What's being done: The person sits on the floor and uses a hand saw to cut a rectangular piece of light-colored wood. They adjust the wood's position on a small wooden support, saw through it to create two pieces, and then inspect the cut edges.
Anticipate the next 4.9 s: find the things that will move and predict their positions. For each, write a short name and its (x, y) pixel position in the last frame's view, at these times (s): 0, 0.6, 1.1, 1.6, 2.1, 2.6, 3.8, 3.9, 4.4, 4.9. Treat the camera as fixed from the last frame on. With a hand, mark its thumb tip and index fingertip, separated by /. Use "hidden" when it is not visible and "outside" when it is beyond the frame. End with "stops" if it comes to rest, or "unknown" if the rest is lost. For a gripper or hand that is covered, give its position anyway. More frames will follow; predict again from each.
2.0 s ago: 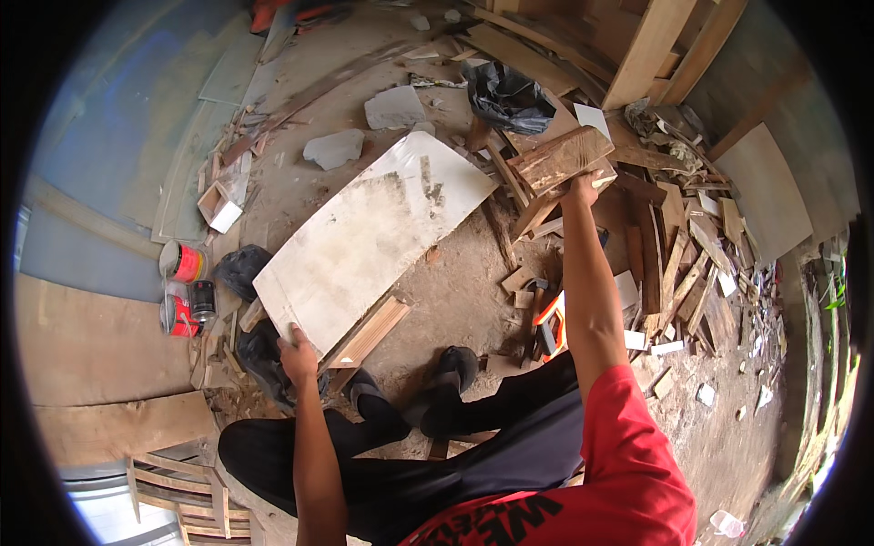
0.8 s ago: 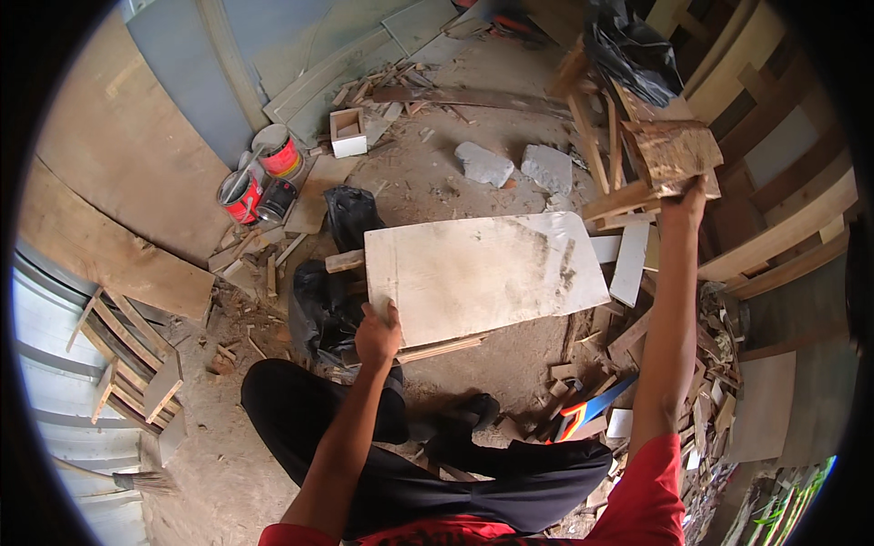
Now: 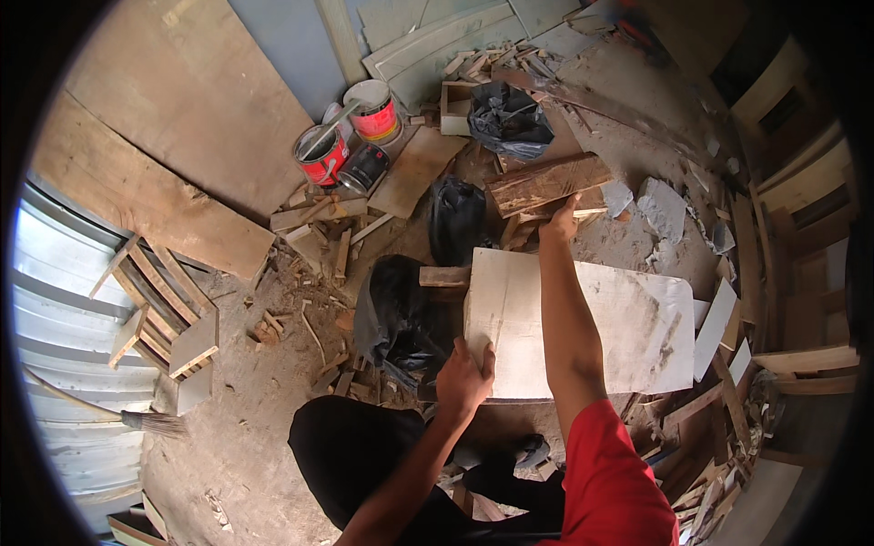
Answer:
white rectangular plywood board: (587, 328) (590, 338) (583, 331) (635, 372) (637, 379) (641, 377) (638, 374) stops
low wooden support frame: (517, 392) (517, 392) (509, 381) (557, 399) stops
left hand: (491, 348)/(468, 350) (492, 340)/(464, 337) (480, 358)/(450, 349) (545, 366)/(525, 353) (545, 378)/(546, 355) (538, 367)/(549, 351) (543, 375)/(547, 354) (543, 374)/(546, 355) stops
right hand: (579, 191)/(566, 203) (602, 403)/(590, 400) (574, 356)/(571, 350) (619, 399)/(620, 393) (629, 413)/(626, 410) (630, 407)/(631, 403) (629, 408)/(636, 406) (629, 408)/(634, 407) (628, 410)/(631, 403) (631, 405)/(630, 399)

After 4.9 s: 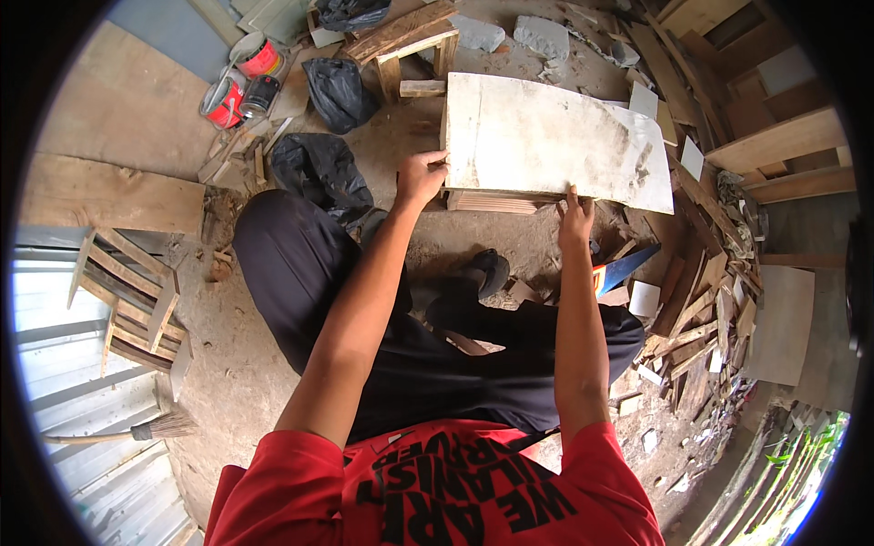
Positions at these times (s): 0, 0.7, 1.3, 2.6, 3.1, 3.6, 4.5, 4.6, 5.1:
white rectangular plywood board: (556, 141) (560, 141) (572, 154) (566, 154) (558, 149) (562, 145) stops
left hand: (448, 166)/(446, 151) (452, 167)/(450, 156) (453, 169)/(450, 155) (448, 174)/(443, 161) (444, 175)/(438, 161) (439, 163)/(434, 155) (457, 187)/(443, 157) stops

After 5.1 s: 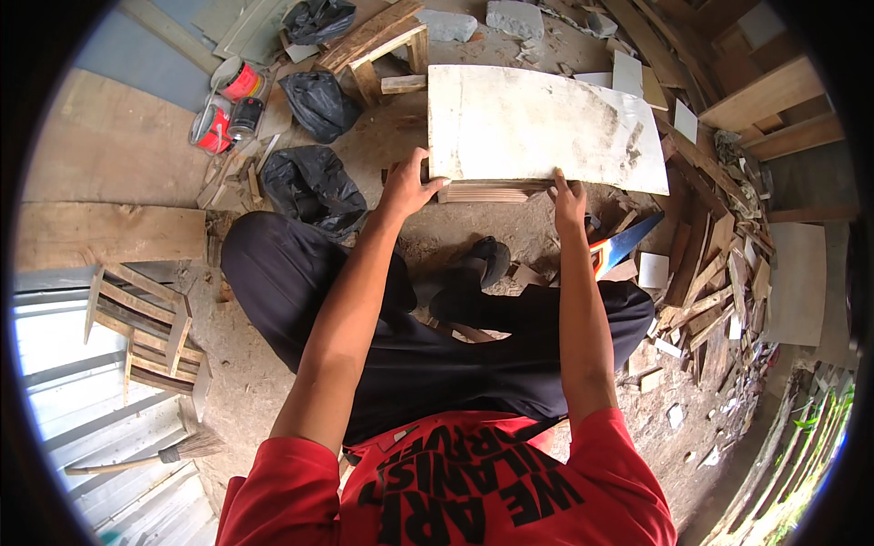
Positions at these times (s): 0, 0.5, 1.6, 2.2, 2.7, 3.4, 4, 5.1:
left hand: (447, 180)/(430, 153) (450, 181)/(434, 154) (434, 170)/(425, 156) (427, 166)/(428, 160) (432, 169)/(427, 164) (431, 174)/(425, 171) (430, 166)/(425, 162) (432, 166)/(425, 164)
right hand: (560, 170)/(560, 174) (559, 171)/(566, 172) (560, 187)/(561, 191) (560, 187)/(568, 188) (559, 190)/(571, 193) (564, 200)/(565, 195) (563, 188)/(563, 187) (562, 180)/(562, 183)

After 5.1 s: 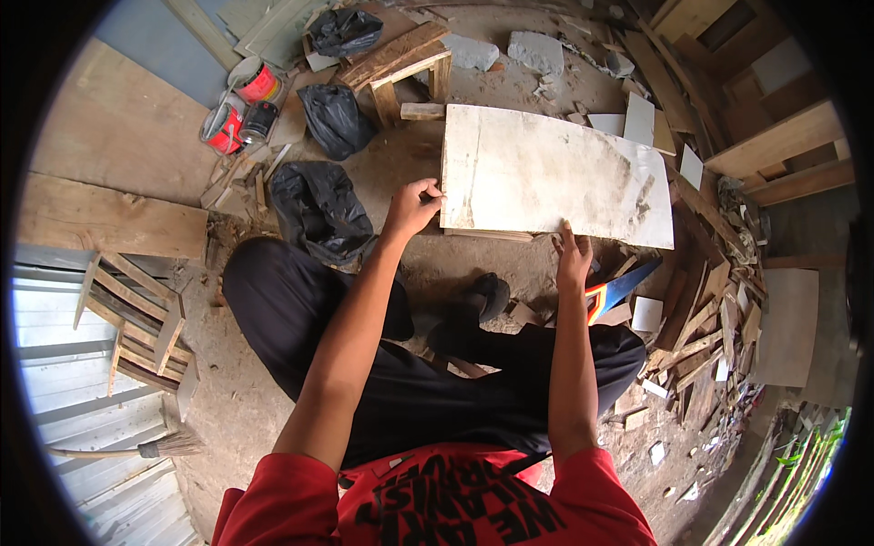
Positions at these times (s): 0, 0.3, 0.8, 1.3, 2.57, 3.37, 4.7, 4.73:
white rectangular plywood board: (556, 173) (556, 174) (560, 177) (570, 183) (569, 184) (560, 186) (553, 160) (552, 162)
hand saw with orange handle: (606, 295) (606, 295) (606, 295) (606, 295) (654, 289) (612, 197) hidden hidden
left hand: (446, 200)/(438, 196) (445, 201)/(440, 193) (446, 193)/(442, 154) (506, 197)/(503, 162) (514, 197)/(514, 183) (526, 205)/(526, 175) (467, 135)/(435, 135) (467, 137)/(435, 138)
right hand: (569, 225)/(569, 226) (563, 224)/(572, 219) (556, 219)/(571, 214) (589, 237)/(572, 229) (647, 284)/(659, 294) (595, 229)/(598, 199) (554, 155)/(567, 136) (553, 156)/(567, 138)

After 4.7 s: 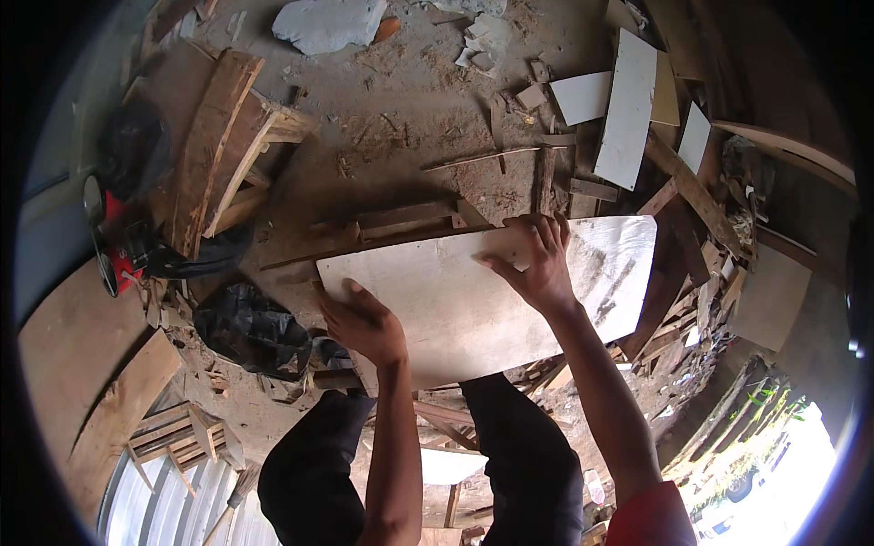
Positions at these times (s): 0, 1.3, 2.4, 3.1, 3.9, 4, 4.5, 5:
white rectangular plywood board: (482, 300) (506, 295) (511, 292) (501, 293) stops
hand saw with orange handle: hidden hidden (633, 359) (548, 405) (547, 413) (550, 417) (551, 391) (537, 370)
left hand: (357, 288)/(319, 287) (421, 242)/(386, 208) (445, 249)/(447, 208) (463, 264)/(451, 221) (465, 264)/(453, 217) (464, 263)/(453, 217) (467, 259)/(461, 213) (467, 255)/(481, 221)
right hand: (489, 261)/(512, 220) (451, 298)/(443, 253) (626, 376)/(619, 377) (543, 464)/(554, 477) (551, 469)/(556, 483) (550, 470)/(557, 485) (548, 444)/(551, 455) (533, 425)/(536, 429)

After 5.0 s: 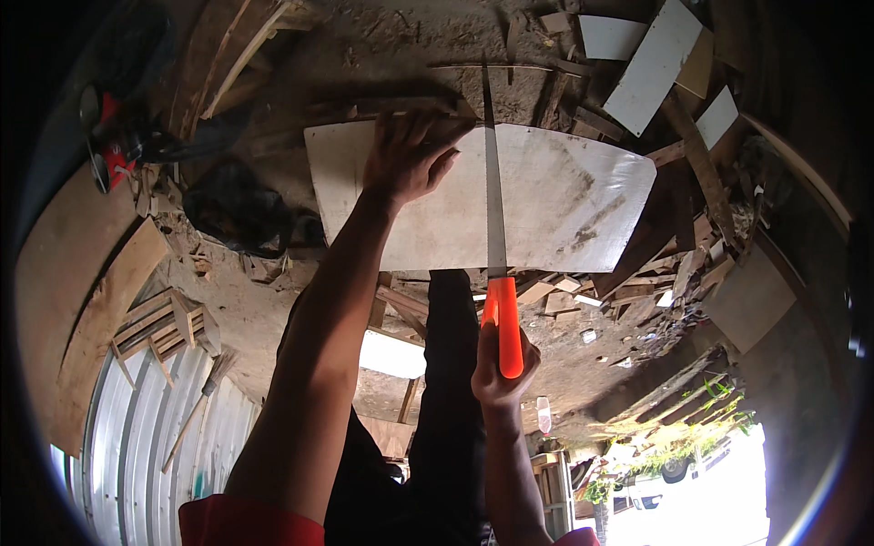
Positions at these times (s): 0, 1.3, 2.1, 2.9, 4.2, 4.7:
hand saw with orange handle: (500, 276) (508, 308) (507, 310) (473, 322) (516, 274) (511, 248)
left hand: (454, 154)/(473, 125) (451, 155)/(470, 126) (451, 152)/(470, 122) (450, 152)/(441, 109) stops
right hand: (486, 327)/(488, 331) (496, 368)/(497, 375) (498, 352)/(494, 363) (461, 384)/(465, 387) (507, 342)/(501, 353) (503, 318)/(500, 340)

